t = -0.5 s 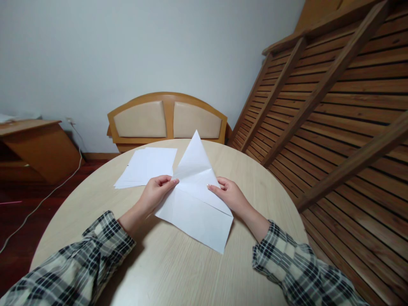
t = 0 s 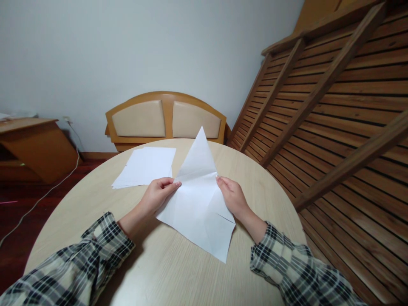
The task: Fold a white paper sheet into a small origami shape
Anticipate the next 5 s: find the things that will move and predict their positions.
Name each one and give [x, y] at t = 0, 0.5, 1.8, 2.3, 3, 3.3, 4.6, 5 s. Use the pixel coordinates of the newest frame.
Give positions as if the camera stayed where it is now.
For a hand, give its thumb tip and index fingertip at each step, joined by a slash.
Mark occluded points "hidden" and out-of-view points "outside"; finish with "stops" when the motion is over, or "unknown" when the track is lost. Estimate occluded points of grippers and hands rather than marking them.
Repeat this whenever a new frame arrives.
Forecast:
folded white paper sheet: [198, 199] [203, 208] [208, 221] [209, 225] [207, 230] [206, 233] [185, 187] [184, 183]
left hand: [183, 184]/[179, 189] [186, 188]/[182, 193] [190, 196]/[183, 203] [192, 199]/[186, 206] [193, 203]/[184, 211] [192, 205]/[184, 214] [170, 180]/[168, 185] [169, 180]/[167, 184]
right hand: [216, 177]/[217, 190] [213, 179]/[212, 189] [219, 174]/[218, 183] [221, 171]/[223, 185] [225, 169]/[223, 176] [227, 168]/[228, 179] [215, 179]/[212, 191] [211, 182]/[212, 192]

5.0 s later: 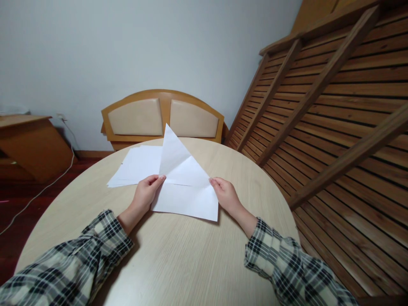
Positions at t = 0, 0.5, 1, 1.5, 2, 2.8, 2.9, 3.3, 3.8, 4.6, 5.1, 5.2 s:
folded white paper sheet: [182, 181] [179, 178] [187, 191] [197, 211] [195, 214] [194, 220] [194, 221] [203, 237] [197, 242] [190, 203] [186, 212] [184, 213]
left hand: [167, 178]/[165, 182] [164, 176]/[163, 179] [171, 182]/[169, 186] [180, 189]/[178, 194] [175, 188]/[176, 185] [173, 189]/[177, 187] [173, 189]/[177, 187] [171, 199]/[175, 199] [193, 204]/[194, 212] [181, 187]/[182, 188] stops
right hand: [209, 180]/[209, 189] [210, 181]/[206, 190] [205, 186]/[206, 194] [208, 183]/[206, 187] [209, 185]/[205, 182] [211, 187]/[206, 186] [211, 187]/[206, 186] [211, 193]/[209, 194] [203, 191]/[197, 186] [207, 181]/[210, 186] [204, 188]/[206, 191] [202, 189]/[205, 192]

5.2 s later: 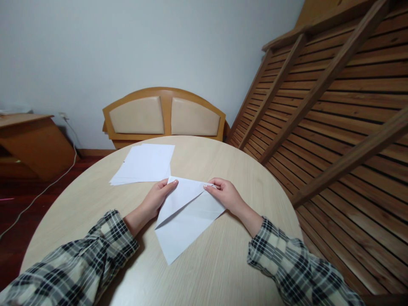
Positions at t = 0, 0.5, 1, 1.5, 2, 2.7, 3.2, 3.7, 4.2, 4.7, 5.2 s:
folded white paper sheet: [186, 211] [185, 211] [185, 212] [185, 212] [185, 212] [188, 213] [188, 213] [189, 212] [189, 211] [190, 216] [194, 242]
left hand: [181, 184]/[181, 187] [180, 183]/[182, 186] [180, 183]/[182, 186] [181, 183]/[182, 186] [180, 183]/[181, 185] [181, 182]/[179, 187] [180, 182]/[178, 187] [180, 181]/[175, 189] [180, 182]/[177, 188] [183, 185]/[181, 190] [197, 198]/[188, 208]
right hand: [203, 187]/[206, 190] [204, 186]/[206, 188] [204, 185]/[206, 188] [204, 185]/[206, 189] [204, 185]/[207, 189] [206, 183]/[209, 187] [206, 183]/[208, 187] [206, 182]/[209, 187] [207, 182]/[209, 187] [207, 188]/[209, 193] [198, 198]/[199, 205]

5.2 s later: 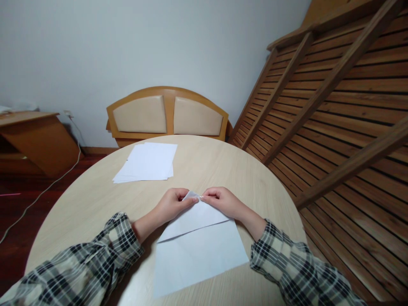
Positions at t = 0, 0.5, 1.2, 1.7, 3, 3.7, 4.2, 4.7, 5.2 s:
folded white paper sheet: [196, 242] [196, 242] [195, 242] [198, 234] [201, 220] [200, 221] [198, 225] [201, 219] [200, 217]
left hand: [199, 198]/[190, 208] [196, 196]/[195, 201] [193, 189]/[191, 196] [192, 190]/[189, 199] [193, 191]/[188, 201] [191, 189]/[190, 193] [191, 189]/[186, 197] stops
right hand: [200, 198]/[201, 205] [200, 198]/[200, 204] [200, 198]/[201, 205] [203, 194]/[203, 201] [208, 186]/[209, 193] [207, 188]/[207, 194] [205, 190]/[205, 197] [208, 186]/[208, 192] [209, 186]/[209, 192]

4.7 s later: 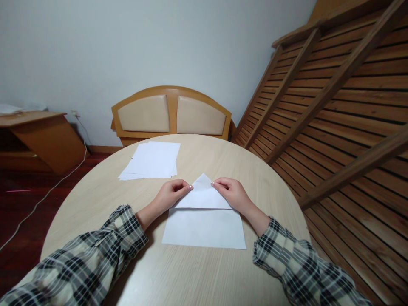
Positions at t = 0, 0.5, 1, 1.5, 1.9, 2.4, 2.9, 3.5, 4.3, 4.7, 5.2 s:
folded white paper sheet: [204, 216] [204, 214] [207, 211] [208, 208] [208, 206] [208, 203] [209, 200] [208, 199] [208, 198] [208, 209] [204, 228]
left hand: [193, 188]/[190, 194] [192, 185]/[189, 193] [192, 187]/[188, 193] [191, 186]/[189, 193] [189, 184]/[187, 191] [186, 181]/[185, 189] [185, 180]/[184, 188] [185, 179]/[182, 187] [183, 178]/[181, 186] [180, 175]/[183, 189] [190, 188]/[185, 197]
right hand: [212, 184]/[211, 190] [212, 183]/[212, 190] [216, 180]/[215, 185] [218, 179]/[216, 183] [219, 177]/[217, 182] [220, 176]/[218, 180] [223, 174]/[221, 178] [223, 174]/[222, 177] [223, 174]/[221, 178] [218, 179]/[218, 184] [208, 191]/[208, 198]

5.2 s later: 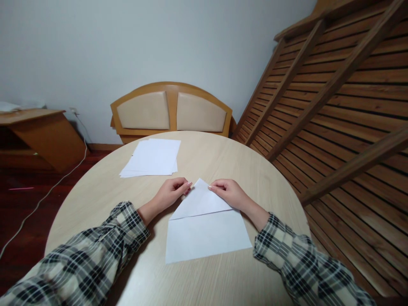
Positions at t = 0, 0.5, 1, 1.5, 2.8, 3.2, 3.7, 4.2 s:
folded white paper sheet: [205, 224] [199, 231] [198, 231] [194, 221] [200, 190] [200, 188] [201, 187] [204, 181]
left hand: [191, 184]/[186, 194] [194, 187]/[186, 197] [193, 185]/[187, 194] [188, 178]/[187, 185] [186, 177]/[185, 182] stops
right hand: [209, 188]/[209, 194] [203, 192]/[204, 199] [202, 193]/[203, 199] [204, 190]/[205, 197] [221, 171]/[220, 182] [219, 174]/[219, 178] [221, 172]/[219, 177] [225, 170]/[222, 173]

